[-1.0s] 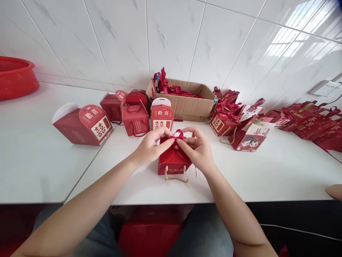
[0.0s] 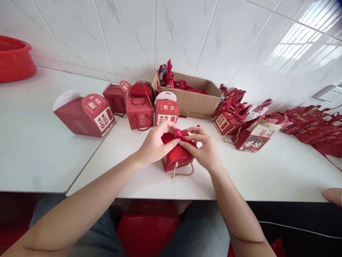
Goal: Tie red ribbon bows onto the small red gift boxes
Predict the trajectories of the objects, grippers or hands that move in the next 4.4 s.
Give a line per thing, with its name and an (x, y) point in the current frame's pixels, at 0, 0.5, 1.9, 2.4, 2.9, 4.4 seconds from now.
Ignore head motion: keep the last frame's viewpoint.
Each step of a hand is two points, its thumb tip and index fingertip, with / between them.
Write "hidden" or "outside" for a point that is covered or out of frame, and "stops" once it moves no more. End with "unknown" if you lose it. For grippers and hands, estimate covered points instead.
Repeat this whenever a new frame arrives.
red gift box with gold rope handle: (177, 153) (177, 154) (173, 155) (173, 154) (171, 153) (173, 160)
red satin ribbon bow: (181, 136) (181, 136) (179, 138) (179, 135) (177, 139) (177, 150)
left hand: (179, 140)/(178, 132) (180, 139)/(177, 133) (177, 137)/(173, 144) (175, 136)/(175, 137) (174, 137)/(175, 137) (172, 144)/(172, 145)
right hand: (179, 142)/(180, 141) (182, 138)/(181, 143) (180, 140)/(176, 142) (179, 142)/(176, 142) (189, 142)/(183, 140) (189, 153)/(178, 147)

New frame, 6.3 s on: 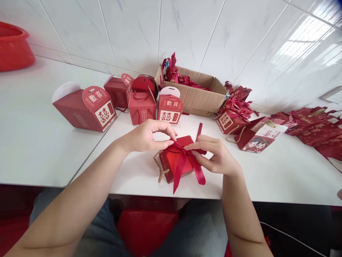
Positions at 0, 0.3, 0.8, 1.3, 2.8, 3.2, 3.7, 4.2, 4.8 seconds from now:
left hand: (171, 143)/(173, 142) (177, 147)/(176, 148) (174, 150)/(170, 152) (174, 149)/(170, 151) (179, 149)/(173, 151) (178, 149)/(167, 151) (181, 139)/(168, 147) (176, 149)/(165, 152) (173, 152)/(163, 153)
right hand: (195, 152)/(185, 152) (193, 148)/(186, 144) (198, 152)/(182, 156) (198, 153)/(182, 155) (193, 157)/(183, 156) (190, 156)/(180, 158) (192, 153)/(183, 152) (193, 152)/(191, 147) (193, 154)/(195, 151)

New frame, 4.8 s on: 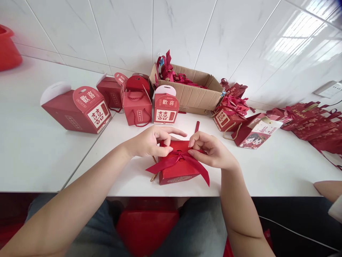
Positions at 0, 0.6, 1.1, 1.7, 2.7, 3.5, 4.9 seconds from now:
red gift box with gold rope handle: (178, 163) (180, 156) (178, 155) (169, 153) (183, 129) (184, 129) (183, 135)
red satin ribbon bow: (180, 155) (184, 147) (178, 144) (169, 143) (183, 123) (185, 122) (183, 127)
left hand: (169, 151)/(160, 153) (166, 129)/(175, 141) (173, 143)/(164, 140) (162, 111)/(153, 138) (172, 122)/(166, 128) (187, 148)/(177, 158) (194, 154)/(188, 162)
right hand: (190, 153)/(192, 150) (207, 123)/(197, 127) (200, 124)/(191, 128) (183, 168)/(175, 121) (185, 145)/(193, 112) (184, 146)/(194, 114) (184, 129)/(185, 128)

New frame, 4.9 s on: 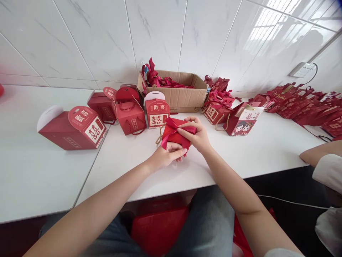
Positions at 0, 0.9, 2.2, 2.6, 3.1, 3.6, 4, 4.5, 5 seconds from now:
red gift box with gold rope handle: (177, 135) (181, 138) (186, 138) (185, 149) (234, 132) (237, 126) (239, 119) stops
red satin ribbon bow: hidden (179, 126) (186, 127) (187, 135) (240, 124) (242, 118) (243, 112) stops
left hand: (189, 150)/(186, 158) (184, 183)/(180, 183) (170, 147)/(164, 152) (167, 154)/(161, 158) (167, 154)/(159, 158) (167, 153)/(160, 158) (168, 154)/(161, 159) (169, 153)/(161, 159) (171, 149)/(166, 159)
right hand: (177, 129)/(178, 128) (190, 119)/(184, 119) (189, 129)/(186, 112) (185, 160)/(197, 125) (225, 141)/(260, 126) unknown

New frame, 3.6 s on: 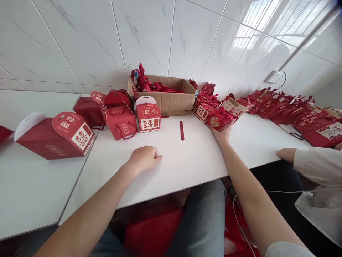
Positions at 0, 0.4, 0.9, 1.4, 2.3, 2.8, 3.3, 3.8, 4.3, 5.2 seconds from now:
red gift box with gold rope handle: (243, 127) (267, 121) stops
red satin ribbon bow: (249, 122) (272, 118) stops
red double-happiness gift box with rounded flaps: (148, 115) (148, 115) (148, 115) (148, 115) (148, 115) (148, 115) (147, 116) (155, 120) (158, 118) (161, 138)
long red satin ribbon: hidden hidden hidden hidden (148, 90) (180, 58) (200, 160) (176, 153) (176, 152) (181, 161)
left hand: (160, 157)/(152, 161) (160, 157)/(154, 163) (161, 156)/(153, 162) (164, 152)/(158, 162) (162, 153)/(151, 156) (162, 150)/(153, 155) (147, 131)/(137, 116) (151, 131)/(147, 116) (166, 126)/(158, 113) (162, 147)/(162, 132)

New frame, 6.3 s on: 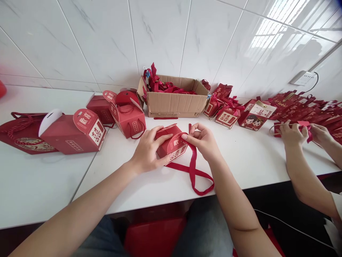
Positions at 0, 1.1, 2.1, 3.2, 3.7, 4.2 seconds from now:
red double-happiness gift box with rounded flaps: (171, 143) (177, 151) (180, 167) (176, 171) (178, 173) (178, 176)
long red satin ribbon: (193, 169) (187, 168) (197, 160) (180, 150) (173, 141) (173, 148)
left hand: (171, 154)/(173, 136) (172, 165)/(179, 144) (169, 147)/(174, 139) (149, 123)/(151, 127) (130, 117)/(131, 122) (129, 117)/(130, 122)
right hand: (183, 135)/(193, 135) (202, 137)/(201, 133) (183, 142)/(197, 141) (189, 129)/(174, 130) (208, 162)/(182, 143) (193, 164)/(185, 154)

